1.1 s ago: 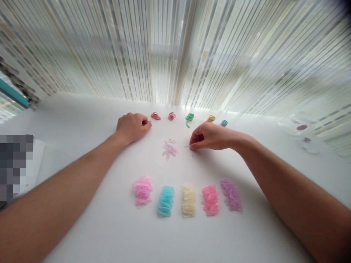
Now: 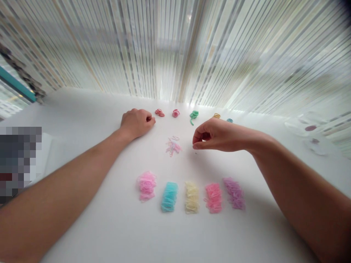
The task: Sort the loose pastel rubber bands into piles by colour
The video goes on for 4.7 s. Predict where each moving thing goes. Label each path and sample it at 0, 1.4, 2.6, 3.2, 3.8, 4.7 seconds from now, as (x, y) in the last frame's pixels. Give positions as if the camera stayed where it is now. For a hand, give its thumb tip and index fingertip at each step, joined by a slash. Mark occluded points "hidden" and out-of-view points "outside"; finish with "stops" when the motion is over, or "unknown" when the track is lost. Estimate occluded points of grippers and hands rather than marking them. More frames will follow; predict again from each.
light blue rubber band: (190, 148) (172, 184) hidden hidden hidden hidden
right hand: (195, 148)/(198, 149) (182, 183)/(184, 187) (195, 144)/(204, 149) (195, 143)/(201, 147) (182, 139)/(179, 138) (181, 136)/(181, 139)

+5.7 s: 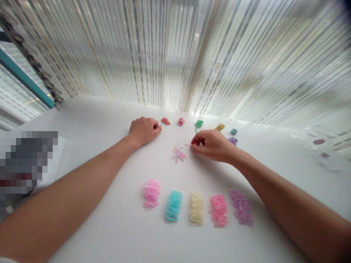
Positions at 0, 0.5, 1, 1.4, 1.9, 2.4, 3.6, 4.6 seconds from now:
lilac rubber band: (188, 145) (187, 145) (188, 144) (193, 141) (213, 161) (240, 182) hidden hidden
left hand: (158, 126)/(153, 133) (159, 126)/(153, 133) (159, 126)/(154, 132) (159, 126)/(153, 131) (159, 126)/(153, 132) (159, 126)/(152, 131) (156, 125)/(150, 125) (160, 126)/(155, 132)
right hand: (194, 146)/(194, 147) (193, 147)/(192, 148) (194, 144)/(194, 147) (198, 141)/(200, 144) (223, 164)/(223, 168) (250, 184)/(251, 190) (258, 191)/(256, 194) (227, 151)/(230, 157)

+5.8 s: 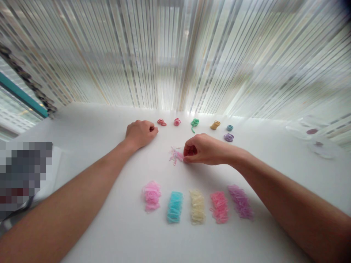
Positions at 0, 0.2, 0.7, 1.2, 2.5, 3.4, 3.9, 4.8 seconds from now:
coral pink rubber band: (181, 159) (180, 159) (187, 157) (191, 157) (190, 163) stops
right hand: (187, 160)/(188, 160) (185, 159)/(187, 161) (196, 157)/(197, 159) (199, 158)/(203, 159) (197, 164)/(198, 165) stops

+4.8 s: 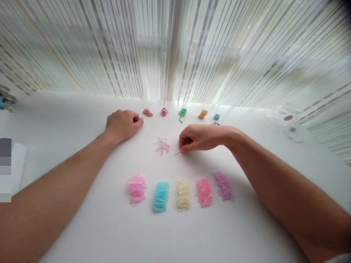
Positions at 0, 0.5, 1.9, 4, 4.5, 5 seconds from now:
coral pink rubber band: (178, 153) (183, 149) (209, 191) hidden hidden hidden
left hand: (140, 120)/(135, 126) (141, 120)/(136, 126) (142, 118)/(135, 124) (117, 122)/(114, 128) outside outside
right hand: (184, 153)/(185, 153) (189, 148)/(192, 148) (216, 190)/(217, 194) unknown

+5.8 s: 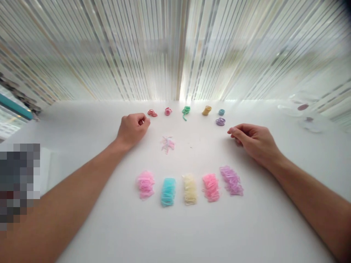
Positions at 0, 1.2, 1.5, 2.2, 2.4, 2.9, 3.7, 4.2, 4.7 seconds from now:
left hand: (147, 120)/(145, 127) (152, 126)/(149, 131) stops
right hand: (228, 129)/(229, 135) (177, 140)/(179, 140) (176, 145)/(175, 144) (177, 141)/(178, 144) (178, 142)/(179, 144) (178, 135)/(180, 139) (183, 137)/(181, 137) stops

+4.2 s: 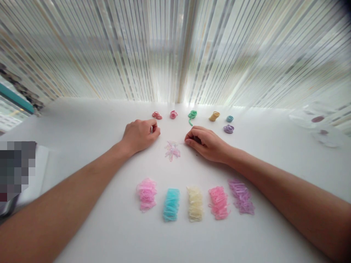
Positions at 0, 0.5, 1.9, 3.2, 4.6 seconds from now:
pale pink rubber band: (181, 143) (181, 144) (186, 139) (161, 186) hidden
right hand: (187, 141)/(188, 144) (187, 142)/(187, 143) (188, 136)/(190, 139) (166, 184)/(171, 196) (178, 179)/(180, 184)

